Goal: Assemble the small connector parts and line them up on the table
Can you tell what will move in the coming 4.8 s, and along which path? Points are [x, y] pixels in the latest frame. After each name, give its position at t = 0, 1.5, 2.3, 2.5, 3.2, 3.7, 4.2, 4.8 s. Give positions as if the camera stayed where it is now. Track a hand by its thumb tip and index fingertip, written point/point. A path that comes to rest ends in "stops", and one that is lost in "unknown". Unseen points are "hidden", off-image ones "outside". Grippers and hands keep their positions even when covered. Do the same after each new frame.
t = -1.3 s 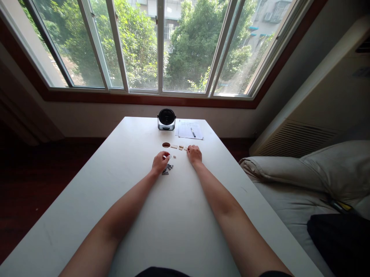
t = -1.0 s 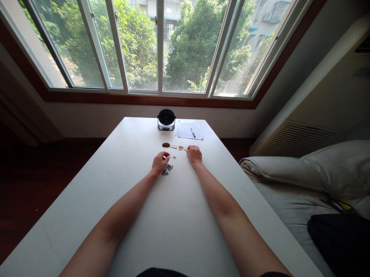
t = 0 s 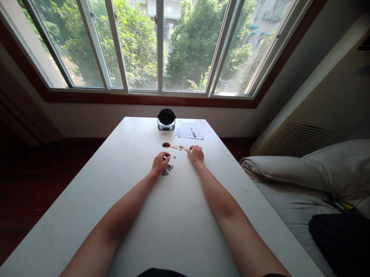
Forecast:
right hand: [189, 151]/[190, 150] [176, 156]/[177, 157] [173, 160]/[171, 158] [172, 161]/[172, 160] [173, 157]/[172, 159] stops

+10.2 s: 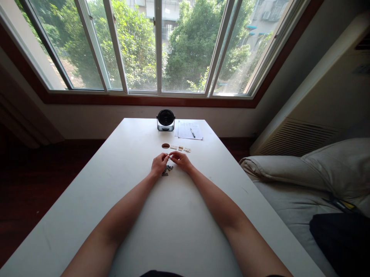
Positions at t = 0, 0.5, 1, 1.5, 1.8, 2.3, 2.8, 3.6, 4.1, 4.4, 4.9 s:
small beige connector: [169, 156] [169, 156] [181, 147] [184, 148] [184, 149] [185, 149] hidden hidden hidden hidden hidden
left hand: [169, 157]/[169, 159] [169, 157]/[170, 159] [167, 158]/[168, 159] [168, 158]/[168, 159] [168, 158]/[168, 159] [168, 158]/[168, 159] [166, 157]/[167, 158] [162, 153]/[166, 157] [166, 156]/[168, 159] [166, 164]/[167, 163] [163, 172]/[164, 169]
right hand: [171, 158]/[169, 156] [170, 159]/[169, 156] [183, 147]/[183, 146] [185, 148]/[184, 148] [185, 148]/[185, 148] [188, 149]/[186, 147] [183, 154]/[180, 153] [169, 170]/[166, 167] [173, 168]/[170, 167] [174, 167]/[172, 163] [174, 166]/[171, 162]

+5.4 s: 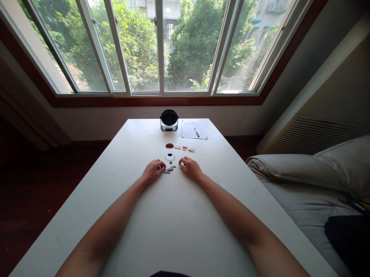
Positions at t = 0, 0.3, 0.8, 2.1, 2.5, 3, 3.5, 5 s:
gray connector strip: [169, 169] [169, 169] [169, 169] hidden hidden [170, 170] [174, 171] [181, 164]
gray connector strip: hidden [169, 166] [169, 166] hidden hidden hidden [173, 165] [181, 161]
left hand: [164, 168]/[166, 169] [163, 167]/[164, 166] [165, 161]/[167, 161] [173, 164]/[174, 161] [172, 163]/[174, 161] [167, 159]/[170, 159] [168, 161]/[170, 161] [176, 169]/[177, 169]
right hand: [182, 166]/[180, 164] [182, 166]/[178, 164] [176, 170]/[174, 165] [177, 165]/[176, 161] [177, 165]/[174, 162] [170, 176]/[170, 169] [176, 176]/[173, 171] [184, 163]/[184, 162]

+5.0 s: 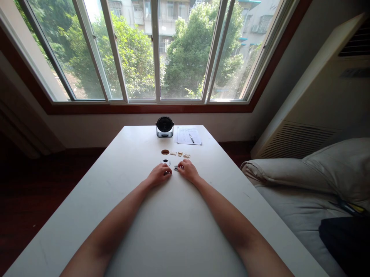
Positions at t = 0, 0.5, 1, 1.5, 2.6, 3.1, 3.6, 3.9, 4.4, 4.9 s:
left hand: [170, 175]/[172, 175] [170, 172]/[170, 172] [169, 169]/[170, 168] stops

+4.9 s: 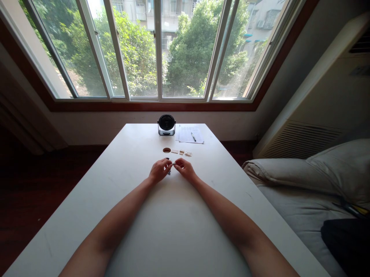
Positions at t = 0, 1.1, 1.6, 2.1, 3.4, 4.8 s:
gray connector strip: [173, 163] [173, 163] [173, 163] [184, 156] [197, 154] [196, 154]
right hand: [175, 165]/[175, 165] [175, 165]/[175, 164] [175, 165]/[175, 163] [187, 157]/[187, 157] [202, 154]/[199, 153] [177, 169]/[176, 168]

